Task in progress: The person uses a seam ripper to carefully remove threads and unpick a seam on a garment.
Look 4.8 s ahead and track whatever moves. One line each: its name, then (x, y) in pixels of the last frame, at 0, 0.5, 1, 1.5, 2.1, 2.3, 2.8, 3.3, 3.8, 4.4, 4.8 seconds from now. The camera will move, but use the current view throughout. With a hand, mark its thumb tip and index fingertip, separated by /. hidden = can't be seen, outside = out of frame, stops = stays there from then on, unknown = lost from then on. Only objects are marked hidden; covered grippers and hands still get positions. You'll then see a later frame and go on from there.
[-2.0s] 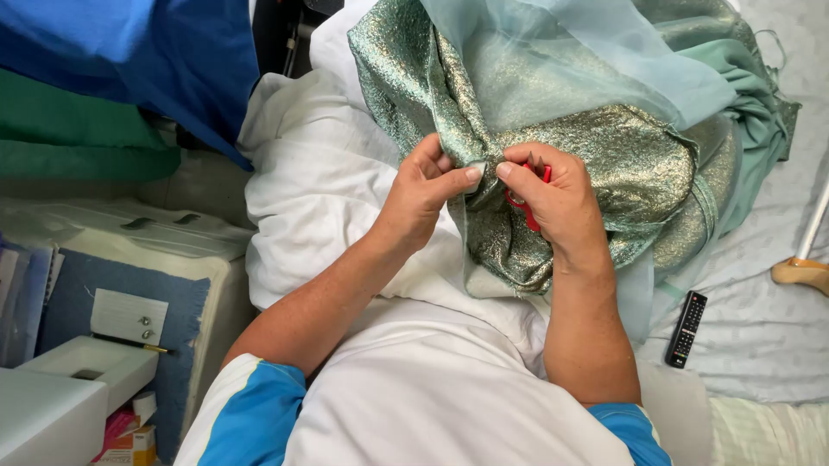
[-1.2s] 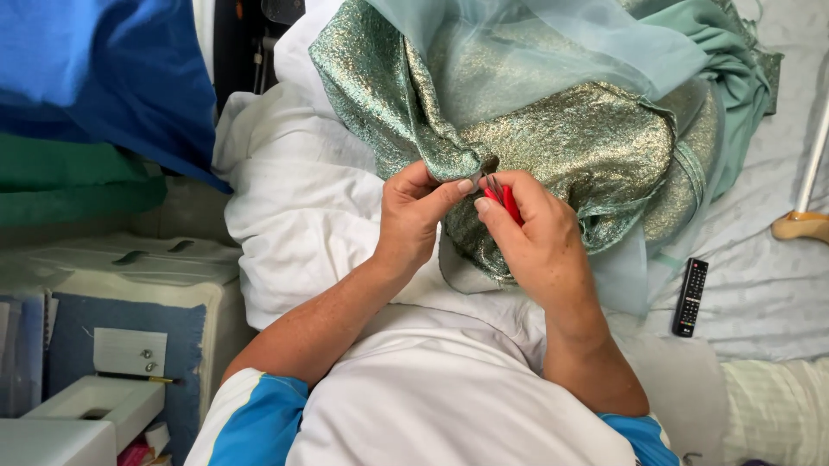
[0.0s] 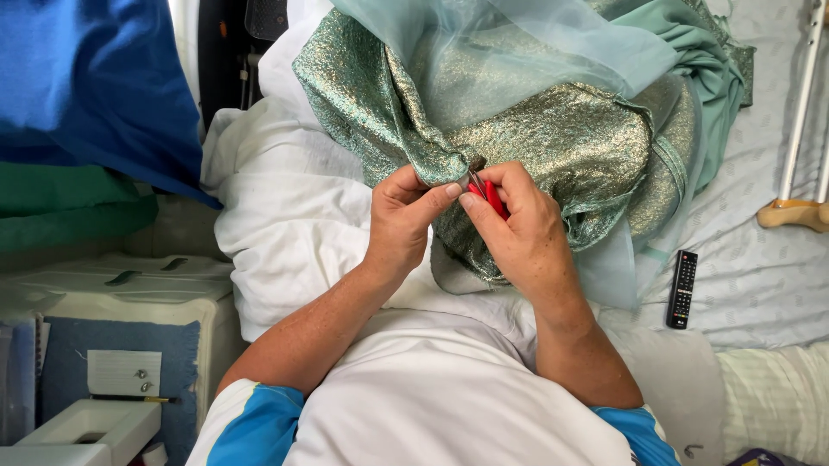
red-handled thread snips: (487, 194) (487, 194) (491, 196) (495, 210) (512, 209) (508, 192) (501, 192) (503, 187) (484, 219) (488, 203) (491, 205)
left hand: (462, 187)/(453, 182) (463, 185)/(455, 180) (468, 192)/(463, 186) (477, 198)/(469, 198) (473, 196)/(470, 193) (466, 192)/(464, 189) (449, 185)/(439, 186) (441, 185)/(437, 190) (459, 189)/(454, 186) (464, 195)/(461, 191) (469, 196)/(468, 193)
right hand: (471, 199)/(474, 190) (476, 199)/(477, 190) (478, 199)/(482, 190) (504, 186)/(499, 173) (503, 182)/(502, 160) (490, 180)/(484, 171) (481, 178)/(474, 182) (483, 180)/(472, 182) (465, 228)/(461, 208) (477, 207)/(479, 195) (479, 209)/(485, 192)

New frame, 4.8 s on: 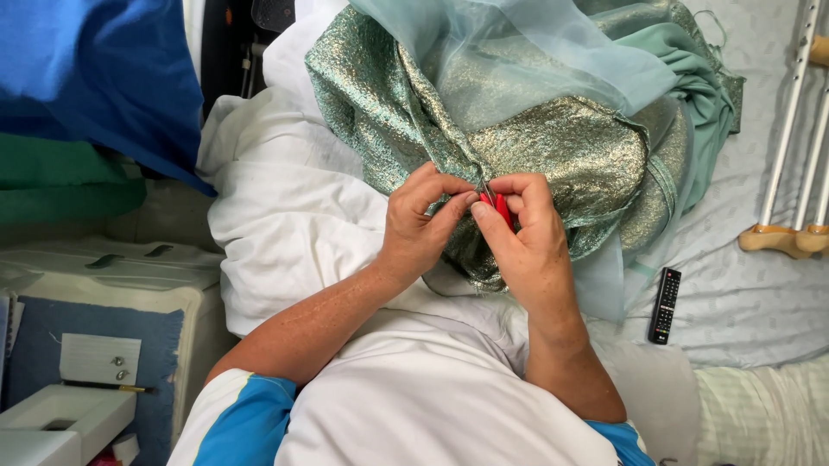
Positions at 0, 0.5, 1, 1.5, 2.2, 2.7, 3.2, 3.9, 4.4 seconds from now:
red-handled thread snips: (496, 206) (508, 224) (516, 211) (517, 195) (497, 210) (499, 210) (498, 209) (496, 222) (505, 213)
green and gold metallic garment with sheer layer: (521, 129) (515, 133) (530, 127) (542, 124) (538, 129) (536, 129) (533, 129) stops
left hand: (475, 195)/(473, 192) (475, 194)/(472, 193) (467, 196)/(466, 194) (463, 201)/(461, 196) (469, 203)/(465, 195) (470, 203)/(469, 196) (469, 202)/(469, 199) (465, 204)/(465, 204) (463, 205)/(460, 206)
right hand: (484, 209)/(490, 192) (513, 193)/(498, 179) (490, 194)/(486, 192) (506, 179)/(496, 181) (486, 210)/(480, 198) (488, 209)/(480, 198) (486, 209)/(481, 198) (505, 198)/(476, 206) (480, 191)/(476, 186)

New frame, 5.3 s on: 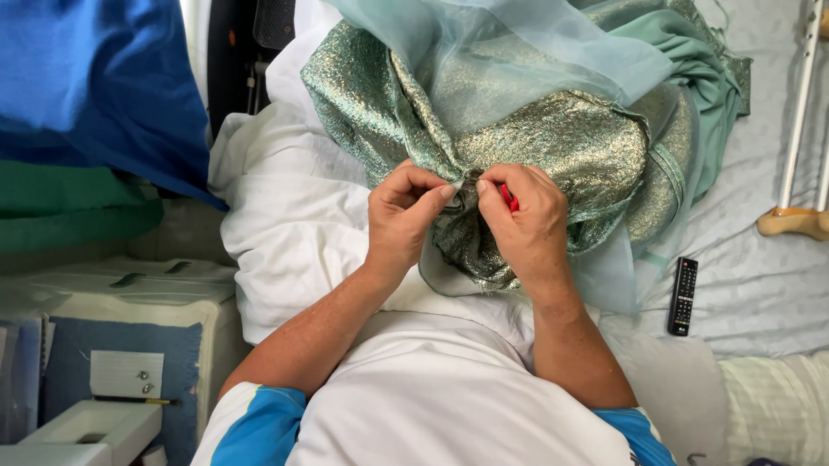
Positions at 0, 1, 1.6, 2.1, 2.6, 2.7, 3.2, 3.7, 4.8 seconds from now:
red-handled thread snips: (508, 198) (491, 202) (492, 212) (520, 197) (511, 191) (511, 191) (502, 204) (540, 166) (646, 166)
green and gold metallic garment with sheer layer: (521, 123) (521, 121) (517, 127) (515, 125) (523, 124) (525, 127) (534, 129) (548, 147) (554, 149)
left hand: (455, 192)/(447, 191) (465, 194)/(459, 192) (466, 198)/(460, 198) (465, 199)/(459, 199) (448, 187)/(440, 187) (447, 186)/(438, 186) (384, 103)/(382, 103) (449, 160)/(454, 146) (307, 76)/(342, 76)
right hand: (490, 178)/(480, 184) (477, 206)/(480, 191) (498, 194)/(485, 183) (495, 189)/(489, 179) (493, 178)/(481, 181) (493, 177)/(482, 176) (468, 207)/(483, 169) (501, 166)/(500, 139) (618, 161)/(615, 160)

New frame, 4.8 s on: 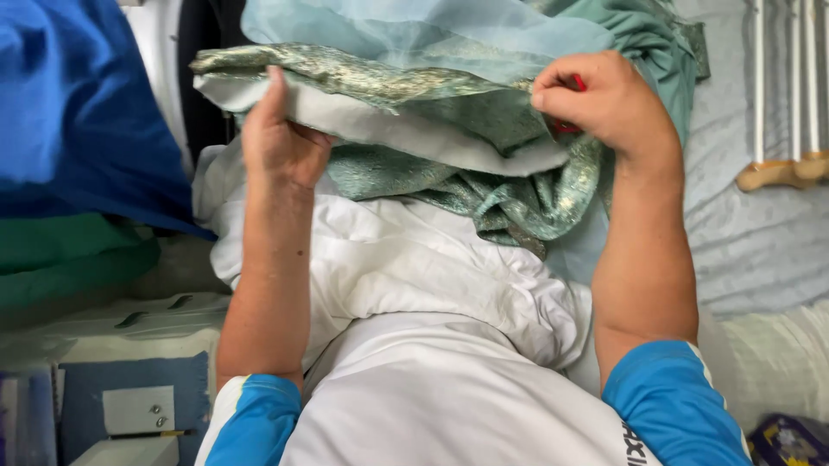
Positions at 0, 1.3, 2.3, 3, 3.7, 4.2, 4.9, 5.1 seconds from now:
red-handled thread snips: (567, 101) (450, 147) (419, 135) (388, 127) (385, 130) stops
green and gold metallic garment with sheer layer: (486, 101) (440, 73) (411, 55) (381, 67) (390, 64) stops
left hand: (266, 72)/(299, 74) (389, 139)/(385, 133) (388, 121)/(380, 108) (367, 120)/(366, 111) (373, 128)/(370, 116) (379, 134)/(371, 120) stops
right hand: (542, 102)/(541, 102) (433, 132)/(431, 134) (405, 138)/(402, 122) (373, 138)/(371, 121) (371, 143)/(369, 126) stops

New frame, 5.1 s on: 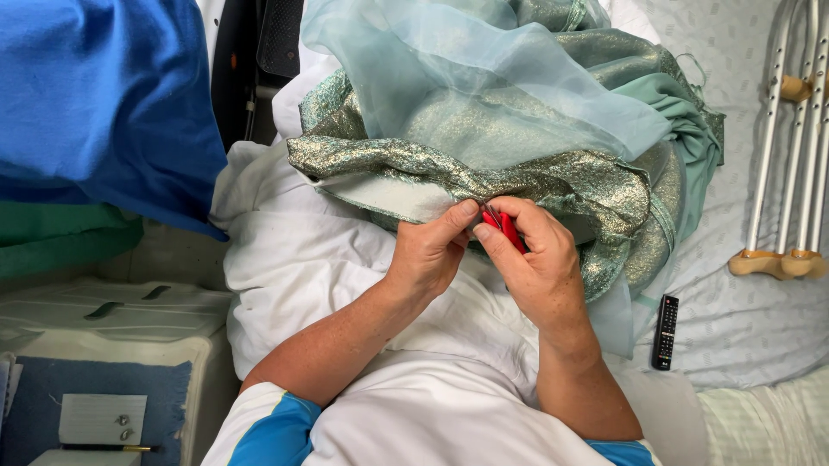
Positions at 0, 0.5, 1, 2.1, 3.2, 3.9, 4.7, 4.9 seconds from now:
left hand: (470, 208)/(466, 191) (467, 213)/(464, 196) (469, 206)/(469, 198) (490, 211)/(479, 185) (484, 202)/(477, 176) (480, 199)/(474, 177) stops
right hand: (479, 231)/(485, 213) (480, 229)/(485, 212) (479, 227)/(485, 212) (501, 216)/(487, 216) (499, 226)/(490, 212) stops

